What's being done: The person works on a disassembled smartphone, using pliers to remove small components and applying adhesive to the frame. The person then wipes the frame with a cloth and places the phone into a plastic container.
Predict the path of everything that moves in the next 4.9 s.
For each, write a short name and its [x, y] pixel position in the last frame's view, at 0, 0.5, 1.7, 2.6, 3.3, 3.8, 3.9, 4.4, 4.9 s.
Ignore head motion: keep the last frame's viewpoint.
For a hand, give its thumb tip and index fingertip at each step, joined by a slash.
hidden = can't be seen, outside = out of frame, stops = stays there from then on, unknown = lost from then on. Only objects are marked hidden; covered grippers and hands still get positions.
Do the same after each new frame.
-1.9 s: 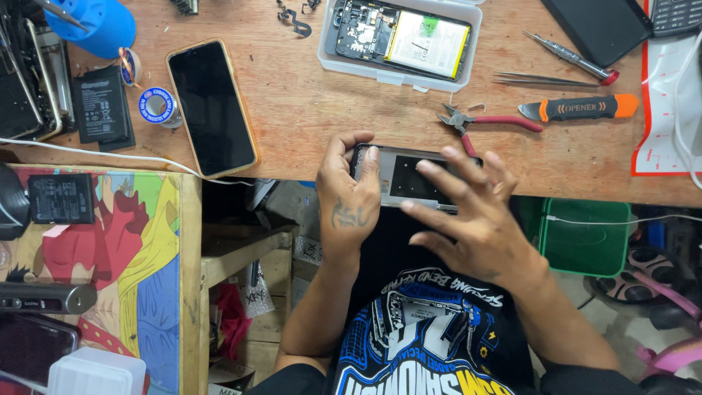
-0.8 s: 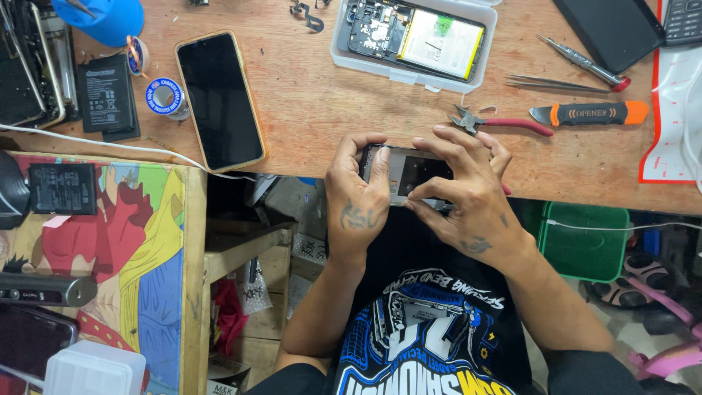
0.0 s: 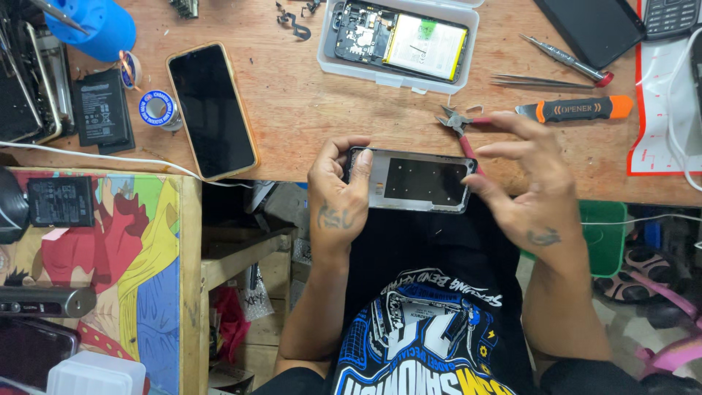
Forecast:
phone frame with black and silver panel: [412, 181] [409, 182] [340, 149] [383, 139] [352, 131] [347, 129] [347, 130] [352, 130] [370, 130]
red-handled cutting pliers: [467, 128] [467, 128] [466, 137] outside outside stops
small white plastic scrap: [474, 108] [474, 108] [474, 108] [474, 108] hidden hidden hidden [483, 64] [522, 17]
left hand: [369, 150]/[368, 141] [355, 158]/[351, 142] [277, 168]/[272, 157] [330, 180]/[324, 166] [320, 187]/[305, 174] [316, 186]/[301, 173] [314, 186]/[300, 173] [319, 185]/[305, 172] [347, 190]/[329, 176]
right hand: [464, 180]/[483, 151] [470, 174]/[478, 146] [456, 164]/[476, 126] [495, 3]/outside [449, 115]/[438, 102] [438, 113]/[423, 94] [435, 109]/[424, 94] [496, 69]/[500, 73] [558, 5]/outside

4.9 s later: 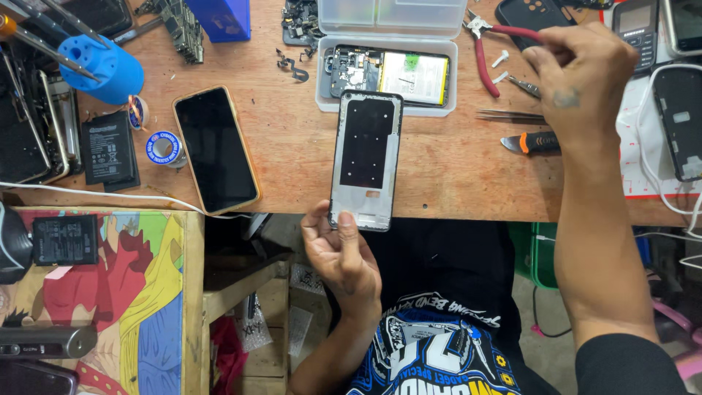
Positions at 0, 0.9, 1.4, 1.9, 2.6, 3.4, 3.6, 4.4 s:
phone frame with black and silver panel: [365, 160] [417, 153] [420, 155] [420, 99] [377, 72] [409, 116] [400, 131] [409, 145]
left hand: [345, 219]/[327, 205] [402, 227]/[386, 215] [258, 157]/[210, 147] [328, 145]/[314, 133] [341, 148]/[330, 134] [364, 161]/[366, 145] [360, 167]/[365, 163] [367, 165]/[360, 157]
right hand: [532, 46]/[534, 34] [424, 198]/[440, 132] [435, 194]/[433, 125] [428, 155]/[439, 67] [397, 117]/[397, 53] [417, 170]/[438, 105] [409, 185]/[426, 122] [408, 200]/[442, 137]

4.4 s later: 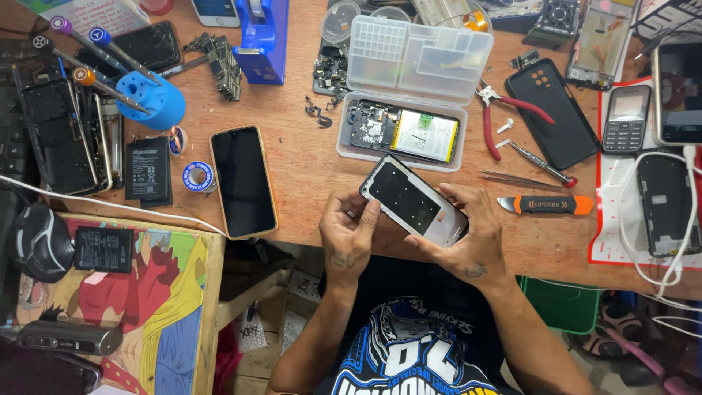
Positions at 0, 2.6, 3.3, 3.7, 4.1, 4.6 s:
phone frame with black and silver panel: [414, 202] [426, 213] stops
white glue tube with red lettering: hidden hidden [431, 207] [443, 210] [431, 196] [439, 192]
left hand: [374, 202]/[368, 192] [381, 185]/[382, 177] [420, 204]/[418, 191] [412, 202]/[420, 186] [407, 181]/[397, 196] [392, 189]/[389, 184]

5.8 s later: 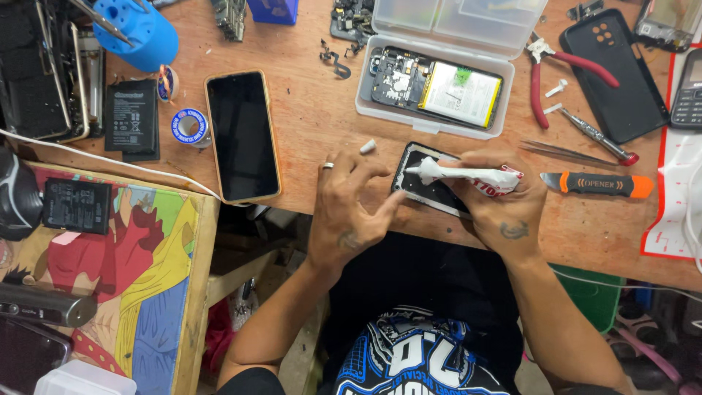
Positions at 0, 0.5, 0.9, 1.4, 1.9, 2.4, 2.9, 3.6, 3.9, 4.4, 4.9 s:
left hand: [398, 191]/[384, 170] [408, 199]/[390, 179] stops
right hand: [447, 176]/[465, 160] [443, 177]/[449, 169] [445, 178]/[453, 171] [444, 180]/[451, 172] [444, 181]/[454, 175] [444, 182]/[452, 174] [445, 179]/[455, 171] [445, 177]/[455, 167] [447, 175]/[457, 167] stops

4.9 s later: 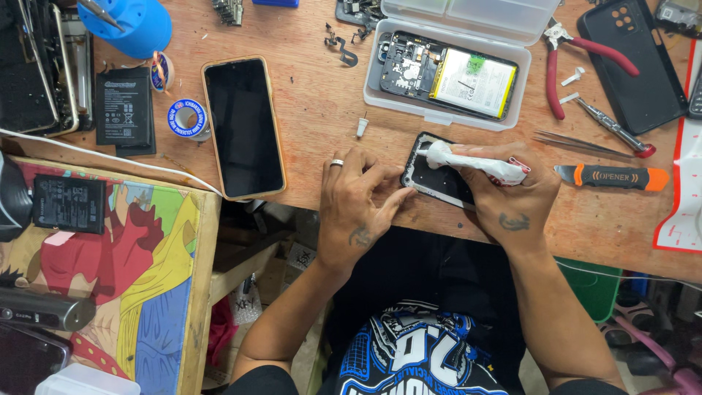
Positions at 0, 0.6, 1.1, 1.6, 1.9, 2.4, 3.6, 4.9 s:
white glue tube with red lettering: [477, 163] [477, 162] [531, 145] [532, 144] [534, 151] [525, 161] [547, 172] [640, 25]
small white glue cap: [362, 127] [362, 127] [362, 127] [361, 124] [438, 160] [452, 167] [473, 171] hidden
left hand: [414, 195]/[397, 175] [415, 194]/[396, 175] [403, 182]/[392, 170] [371, 125]/[357, 122] [433, 171]/[436, 154] [452, 179]/[455, 160] [468, 174]/[477, 158] [559, 4]/outside
right hand: [456, 162]/[469, 155] [454, 159]/[469, 151] [507, 146]/[529, 138] [531, 150]/[534, 135] [536, 157]/[541, 138] [526, 167]/[534, 147] [520, 174]/[543, 154] [659, 34]/[669, 2]

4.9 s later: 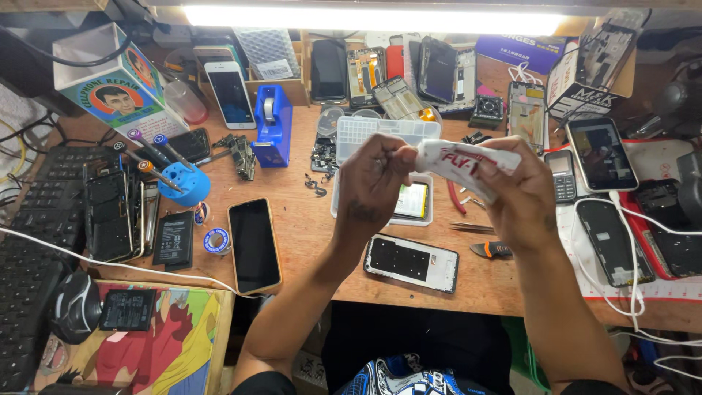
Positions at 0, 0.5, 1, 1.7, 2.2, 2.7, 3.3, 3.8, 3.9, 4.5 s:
white glue tube with red lettering: [466, 162] [499, 64] outside hidden hidden hidden hidden hidden hidden hidden
left hand: [416, 160]/[408, 151] [398, 94]/[387, 65] [420, 58]/[419, 42] [372, 186]/[372, 180] [352, 204]/[350, 198] [371, 213]/[369, 208] [392, 235]/[386, 233] [390, 240]/[386, 238] [389, 241]/[386, 238] [371, 263]/[364, 258]
right hand: [484, 164]/[484, 148] [496, 64]/[512, 57] outside [395, 191]/[393, 181] [391, 193]/[393, 188] [404, 204]/[406, 204] [411, 233]/[407, 224] [405, 242]/[400, 232] [405, 244]/[401, 235] [397, 241]/[382, 238]

